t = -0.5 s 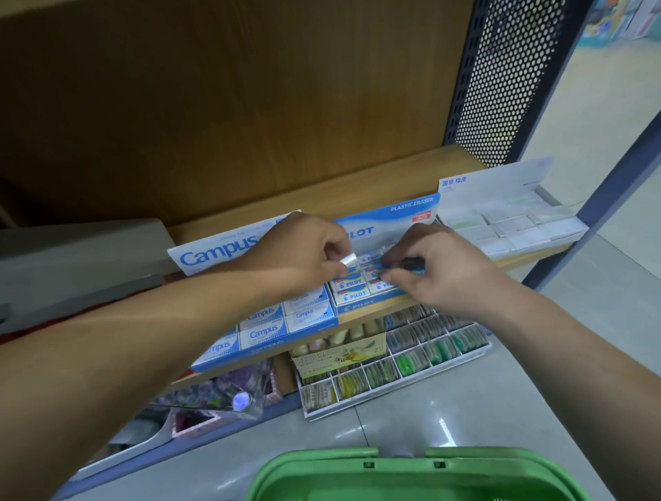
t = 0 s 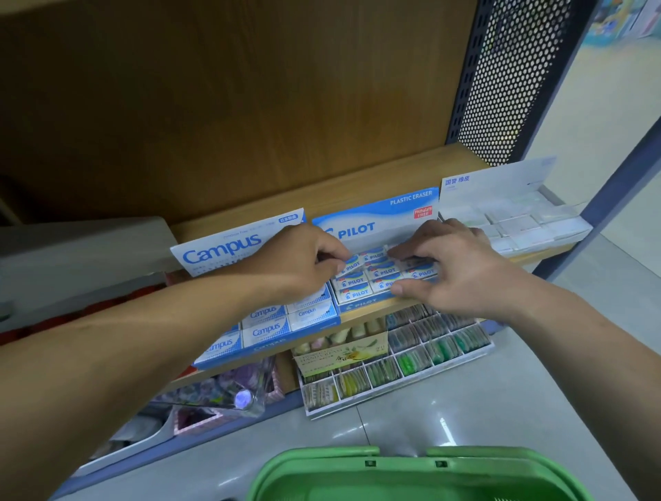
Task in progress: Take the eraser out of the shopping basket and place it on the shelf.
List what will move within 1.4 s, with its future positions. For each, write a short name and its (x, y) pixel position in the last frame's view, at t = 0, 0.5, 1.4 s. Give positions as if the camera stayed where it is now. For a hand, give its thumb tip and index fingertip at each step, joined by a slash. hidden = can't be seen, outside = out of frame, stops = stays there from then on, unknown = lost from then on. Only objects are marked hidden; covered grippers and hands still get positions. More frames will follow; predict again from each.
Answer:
left hand: (344, 259)/(352, 254) (339, 267)/(351, 261) (392, 299)/(385, 265)
right hand: (390, 283)/(385, 252) (391, 279)/(378, 250) (472, 248)/(479, 236)

